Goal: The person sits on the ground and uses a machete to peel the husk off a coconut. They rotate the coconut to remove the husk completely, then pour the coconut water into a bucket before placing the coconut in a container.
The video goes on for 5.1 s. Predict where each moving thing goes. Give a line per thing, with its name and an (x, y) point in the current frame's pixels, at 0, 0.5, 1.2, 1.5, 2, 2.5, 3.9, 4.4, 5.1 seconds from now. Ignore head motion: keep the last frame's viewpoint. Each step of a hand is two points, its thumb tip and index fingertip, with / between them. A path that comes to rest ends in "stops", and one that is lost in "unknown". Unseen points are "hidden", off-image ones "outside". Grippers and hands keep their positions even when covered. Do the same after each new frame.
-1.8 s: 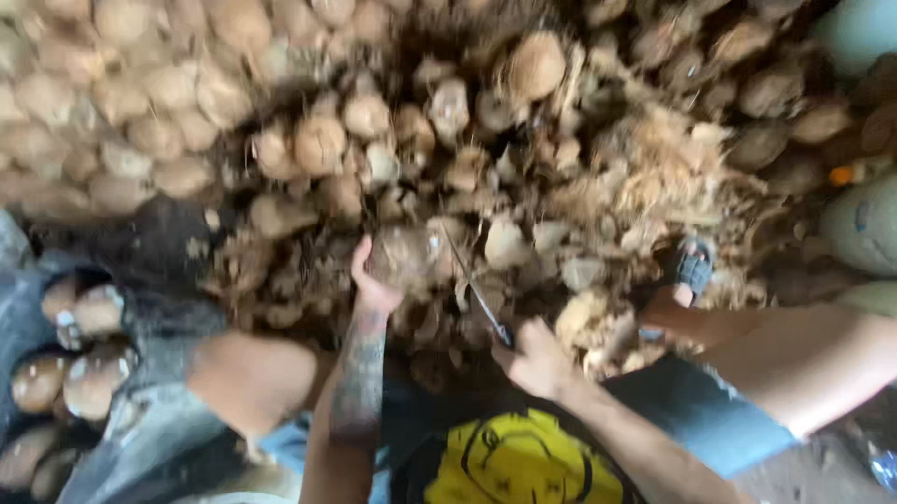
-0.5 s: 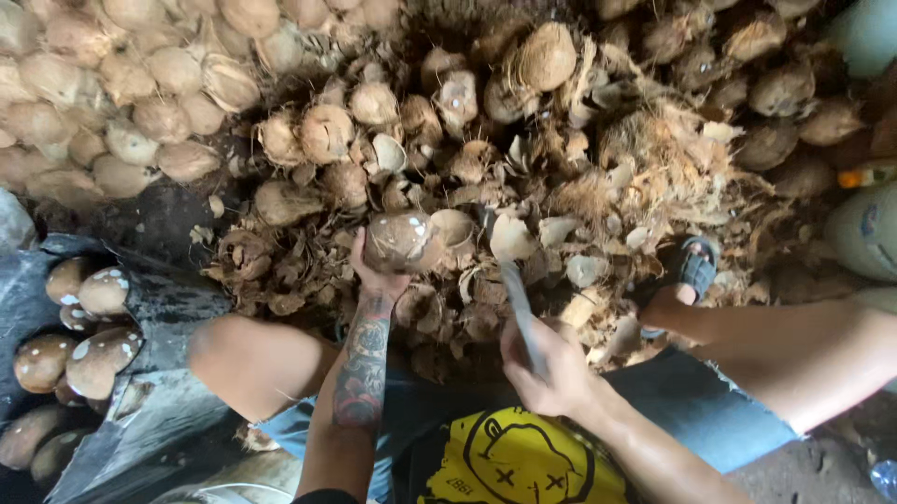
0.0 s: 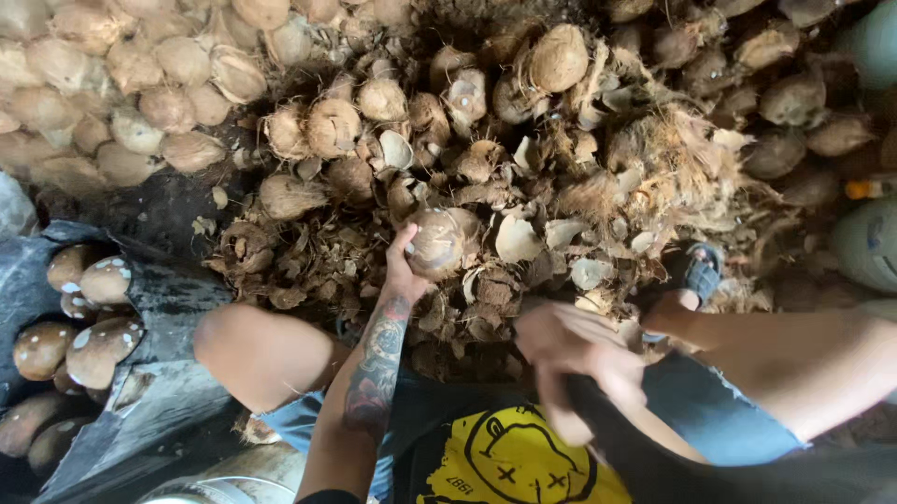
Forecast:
brown coconut: (436, 242) (431, 234) (432, 240) (428, 241) (448, 246) (435, 245) (419, 242) (420, 252) (431, 251)
curved machete: (687, 469) (672, 411) (474, 284) (598, 369) (492, 320) (597, 450) (483, 327) (559, 423) (515, 300)
left hand: (416, 230)/(428, 226) (425, 228)/(418, 214) (425, 239)/(418, 214) (418, 238)/(418, 224) (427, 257)/(437, 214) (404, 228)/(443, 224) (392, 228)/(414, 225) (402, 231)/(423, 238) (404, 230)/(424, 234)
right hand: (537, 359)/(530, 370) (555, 385)/(530, 418) (499, 348)/(487, 336) (523, 371)/(510, 329) (487, 374)/(490, 374) (514, 429)/(508, 422) (477, 375)/(495, 383) (506, 373)/(515, 373) (502, 354)/(524, 384)

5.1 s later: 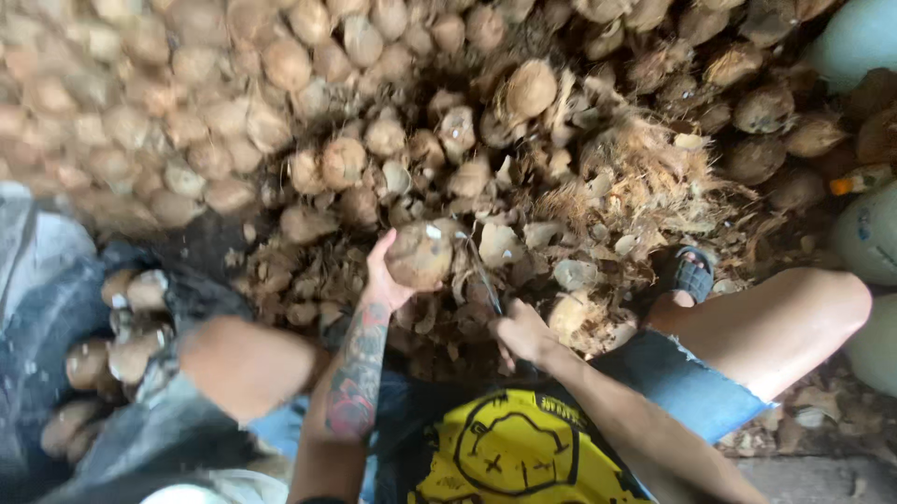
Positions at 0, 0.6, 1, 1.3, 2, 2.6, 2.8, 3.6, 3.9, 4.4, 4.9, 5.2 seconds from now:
curved machete: (489, 288) (481, 294) (570, 254) (634, 372) (461, 278) (471, 282) (477, 273) (484, 295) (488, 286) (487, 276) (483, 303) (544, 349)
left hand: (393, 236)/(414, 243) (385, 241)/(410, 241) (374, 242)/(425, 230) (413, 233)/(434, 238) (413, 234)/(419, 234) (392, 238)/(412, 234) (389, 241)/(408, 240) (400, 237)/(417, 242) (392, 241)/(407, 241) (377, 240)/(398, 233) (396, 246)/(412, 248) (400, 239)/(419, 247)
right hand: (480, 339)/(501, 366) (481, 318)/(477, 333) (490, 313)/(489, 301) (513, 323)/(510, 304) (466, 335)/(473, 341) (473, 335)/(480, 345) (483, 327)/(489, 333) (462, 336)/(476, 334) (490, 332)/(485, 333) (484, 334)/(494, 354) (484, 352)/(493, 365) (461, 325)/(473, 335)

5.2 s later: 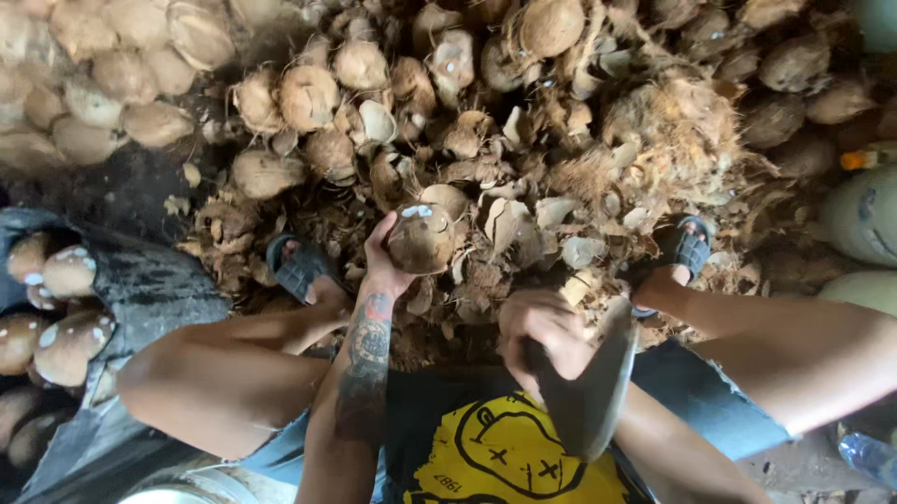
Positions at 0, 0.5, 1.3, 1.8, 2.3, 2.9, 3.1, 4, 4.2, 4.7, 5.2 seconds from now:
curved machete: (591, 392) (615, 361) (512, 311) (477, 288) (493, 296) (479, 303) (646, 392) (515, 275) (651, 418) (580, 282) (500, 290)
left hand: (399, 216)/(420, 221) (397, 224)/(412, 227) (362, 209)/(394, 201) (407, 215)/(414, 216) (404, 214)/(424, 216) (402, 222)/(437, 202) (409, 222)/(418, 207) (390, 220)/(411, 217) (389, 220)/(413, 226) (390, 224)/(419, 220) (395, 228)/(421, 215)
right hand: (492, 354)/(505, 364) (518, 356)/(519, 368) (499, 346)/(508, 369) (489, 340)/(500, 343) (490, 353)/(500, 357) (475, 368)/(477, 368) (508, 400)/(509, 409) (514, 339)/(514, 352) (518, 355)/(520, 359) (527, 358)/(529, 351) (502, 351)/(507, 367)

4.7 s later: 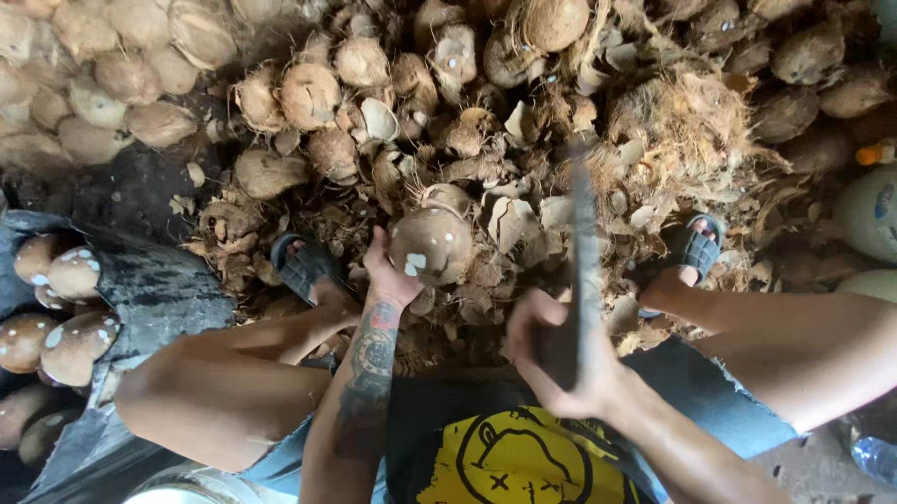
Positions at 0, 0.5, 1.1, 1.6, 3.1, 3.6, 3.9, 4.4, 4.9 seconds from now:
brown coconut: (430, 245) (429, 237) (403, 238) (399, 233) (425, 242) (423, 230) (420, 224) (433, 227) (432, 230)
curved machete: (580, 287) (500, 293) (526, 288) (519, 286) (499, 314) (497, 292) (545, 315) (512, 288) (515, 278)
left hand: (390, 226)/(419, 222) (395, 230)/(421, 216) (351, 226)/(389, 207) (347, 228)/(380, 211) (403, 235)/(426, 212) (392, 221)/(417, 216) (384, 219)/(412, 210) (393, 222)/(412, 213) (403, 215)/(424, 212)
right hand: (525, 364)/(528, 357) (502, 355)/(507, 371) (512, 340)/(521, 358) (512, 344)/(512, 360) (497, 393)/(503, 398) (493, 350)/(509, 351) (505, 377)/(516, 392) (505, 360)/(517, 385) (518, 341)/(526, 367)

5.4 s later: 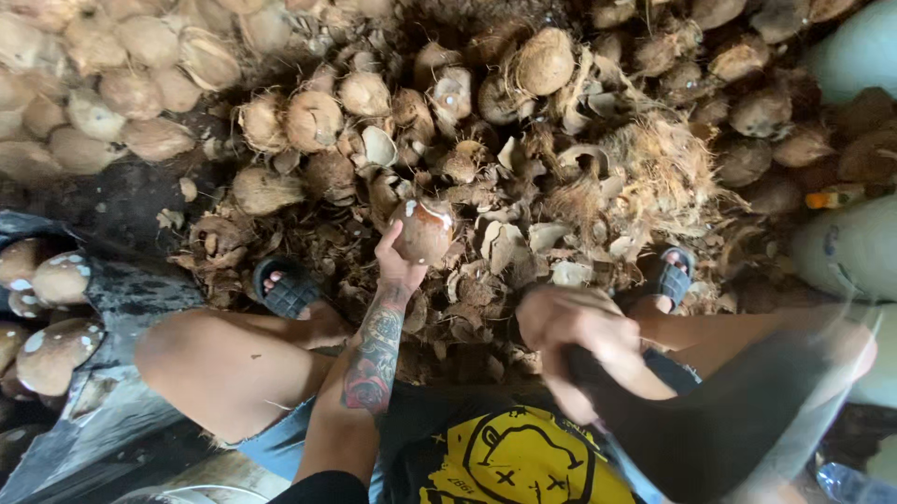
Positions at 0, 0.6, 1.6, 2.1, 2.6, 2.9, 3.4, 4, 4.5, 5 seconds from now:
brown coconut: (422, 231) (428, 231) (426, 239) outside outside outside outside outside outside outside
curved machete: (729, 427) (607, 398) (514, 266) (188, 300) outside outside outside outside outside outside
left hand: (400, 220)/(412, 210) (401, 226)/(421, 212) (392, 225)/(434, 225) outside outside outside outside outside outside outside
right hand: (525, 344)/(528, 350) (512, 331)/(507, 322) (504, 325)/(511, 356) (303, 437)/(307, 412) outside outside outside outside/(159, 492) outside/(153, 468) outside

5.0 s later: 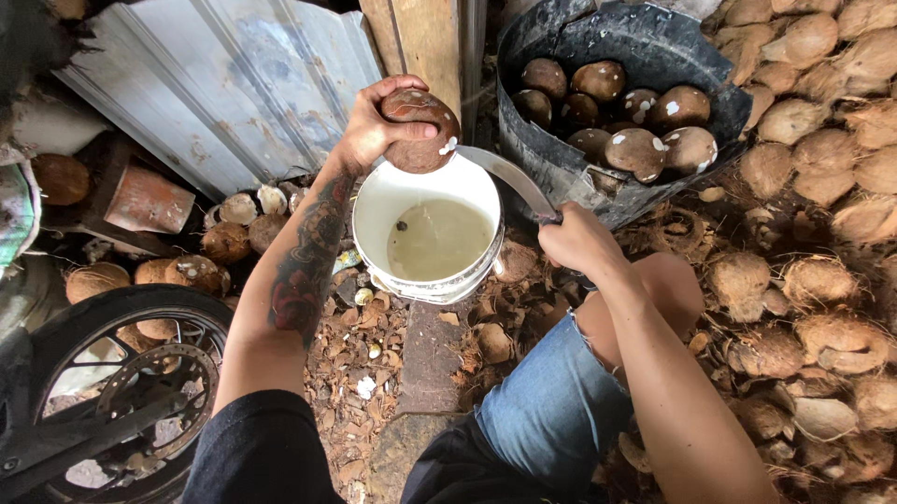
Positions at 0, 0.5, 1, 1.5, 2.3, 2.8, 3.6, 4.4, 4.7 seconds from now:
brown coconut: (419, 132) (416, 130) (413, 140) (419, 149) (413, 152) (409, 150) (418, 158) (583, 30) (896, 79)
curved machete: (514, 176) (514, 173) (510, 180) (513, 187) (505, 193) (499, 200) (503, 198) (599, 131) outside
left hand: (441, 136)/(431, 91) (436, 133)/(425, 90) (434, 140)/(423, 100) (438, 146)/(426, 112) (434, 147)/(425, 112) (429, 153)/(419, 115) (438, 154)/(429, 117) outside outside
right hand: (543, 233)/(554, 252) (557, 239)/(563, 225) (554, 244)/(557, 239) (556, 242)/(559, 243) (550, 249)/(554, 249) (537, 259)/(538, 257) (553, 254)/(558, 254) (624, 203)/(635, 201) (851, 329)/(854, 304)

